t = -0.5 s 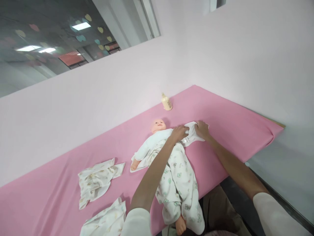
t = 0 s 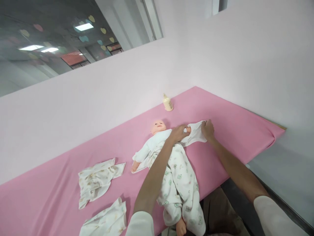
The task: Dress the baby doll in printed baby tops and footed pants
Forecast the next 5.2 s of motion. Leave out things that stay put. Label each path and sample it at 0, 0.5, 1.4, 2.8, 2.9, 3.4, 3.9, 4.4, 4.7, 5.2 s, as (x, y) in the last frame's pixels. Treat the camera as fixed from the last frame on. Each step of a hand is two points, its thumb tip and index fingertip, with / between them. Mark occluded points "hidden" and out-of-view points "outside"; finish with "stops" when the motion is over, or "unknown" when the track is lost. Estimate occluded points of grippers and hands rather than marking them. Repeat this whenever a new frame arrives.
green-printed footed pants: (182, 183) (182, 183) (182, 183) (181, 187) (181, 187) (181, 187) (181, 188) (182, 190) (185, 194) (187, 190)
baby doll: (162, 140) (162, 140) (168, 143) stops
left hand: (189, 133)/(188, 130) (187, 137)/(189, 133) (168, 136)/(168, 133) (161, 186)/(156, 174) (162, 186)/(157, 172) (163, 185)/(158, 170) (163, 184)/(160, 169) (163, 190)/(161, 180) (171, 216)/(166, 205) (183, 217)/(173, 200)
right hand: (204, 122)/(203, 123) (205, 122)/(205, 122) (184, 134)/(184, 132) (185, 165)/(181, 152) (185, 166)/(180, 152) (182, 165)/(181, 155) (182, 166)/(181, 158) (190, 181)/(186, 166) (192, 182)/(191, 179) (196, 187)/(190, 173)

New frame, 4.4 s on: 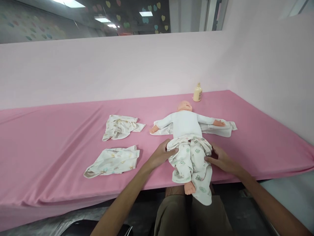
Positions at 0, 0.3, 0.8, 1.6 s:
green-printed footed pants: (192, 163) (193, 167) (195, 167) (198, 177)
left hand: (180, 149)/(177, 145) (180, 173)/(176, 164) (188, 182)/(182, 165) (193, 192)/(178, 163)
right hand: (204, 157)/(202, 147) (206, 159)/(204, 158) (206, 167)/(204, 153) (210, 171)/(208, 168)

